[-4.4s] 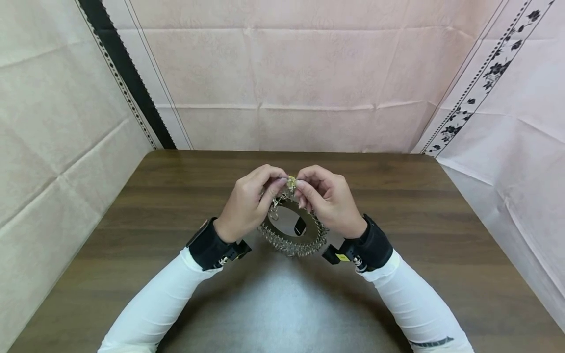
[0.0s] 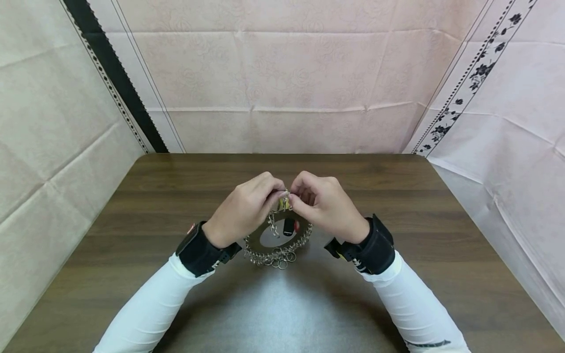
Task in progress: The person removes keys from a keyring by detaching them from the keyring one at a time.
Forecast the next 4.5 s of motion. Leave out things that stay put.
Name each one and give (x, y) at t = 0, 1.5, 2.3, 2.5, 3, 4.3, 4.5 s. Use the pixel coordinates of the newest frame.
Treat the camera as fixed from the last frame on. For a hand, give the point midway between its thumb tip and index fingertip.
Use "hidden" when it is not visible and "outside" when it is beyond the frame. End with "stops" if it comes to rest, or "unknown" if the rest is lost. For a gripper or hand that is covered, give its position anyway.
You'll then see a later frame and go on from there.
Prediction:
large metal key organizer ring with clips and black tag: (277, 233) (284, 229) (288, 228) (286, 228) stops
key with yellow tag: (283, 202) (287, 197) (287, 193) (286, 194) (286, 199) (287, 194) (287, 191)

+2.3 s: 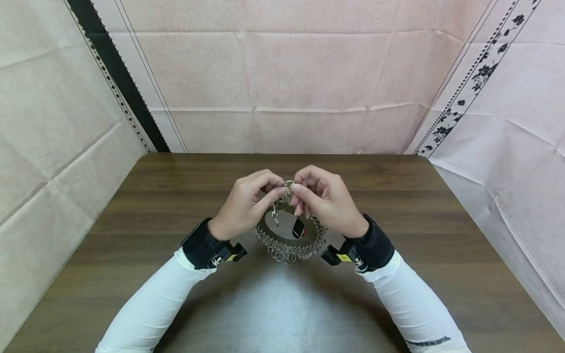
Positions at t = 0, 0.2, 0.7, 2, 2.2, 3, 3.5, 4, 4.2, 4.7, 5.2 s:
key with yellow tag: (289, 193) (288, 194) (288, 199) (289, 194) (289, 191) (288, 192) (284, 195) (263, 183) (263, 185) (247, 184) (241, 191)
left hand: (283, 192) (283, 191) (284, 194) (281, 195) (281, 194) (281, 196) (275, 188) (258, 174) (254, 172) (243, 175) (235, 182)

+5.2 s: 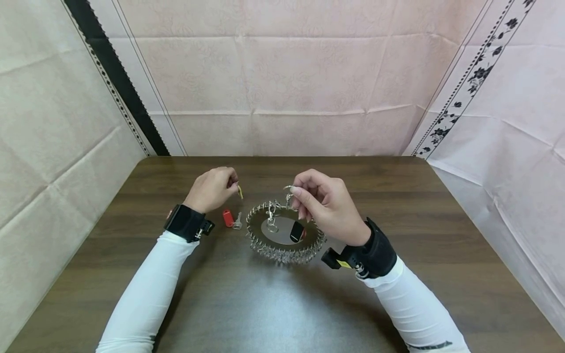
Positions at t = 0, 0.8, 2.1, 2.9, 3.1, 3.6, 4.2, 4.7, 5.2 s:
large metal key organizer ring with clips and black tag: (285, 232) (286, 232) (284, 232) (281, 234) (281, 234) (277, 232) (275, 231) (275, 232) (267, 226)
left hand: (234, 185) (228, 191) (258, 181) (277, 198) (277, 198) (272, 190) (268, 186) (267, 184) (263, 180)
right hand: (291, 193) (291, 192) (289, 194) (285, 197) (284, 198) (288, 195) (287, 209) (290, 229) (293, 218)

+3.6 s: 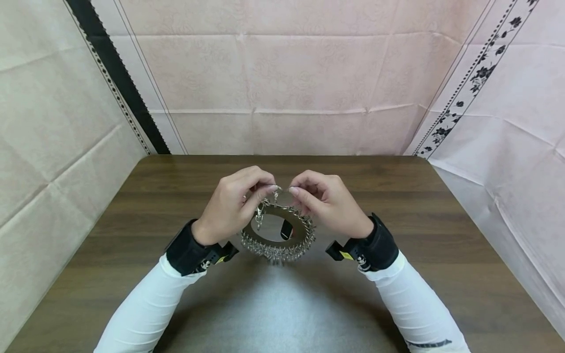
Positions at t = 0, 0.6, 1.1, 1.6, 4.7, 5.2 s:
large metal key organizer ring with clips and black tag: (277, 231) (275, 230) (275, 232) (267, 225) hidden (288, 236)
left hand: (273, 190) (268, 185) (267, 184) (263, 179) (280, 192) (283, 201)
right hand: (289, 195) (288, 209) (290, 228) (293, 217) unknown

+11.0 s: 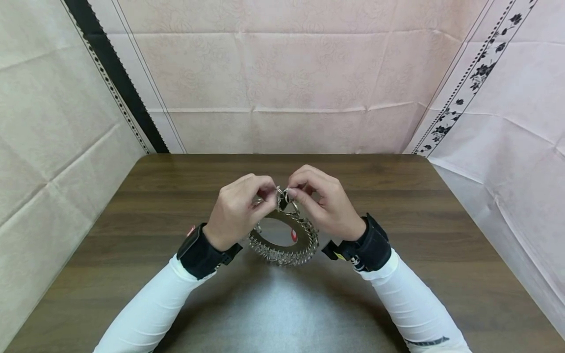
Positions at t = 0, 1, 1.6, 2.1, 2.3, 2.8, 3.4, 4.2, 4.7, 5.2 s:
large metal key organizer ring with clips and black tag: (282, 234) (287, 245) (282, 240) (282, 237) (281, 233) (278, 232) (275, 234) (280, 230) (280, 230) (283, 226)
left hand: (270, 190) (278, 198) (273, 190) (274, 190) (274, 190) (276, 188) (276, 187) (279, 182) (278, 186) (277, 190)

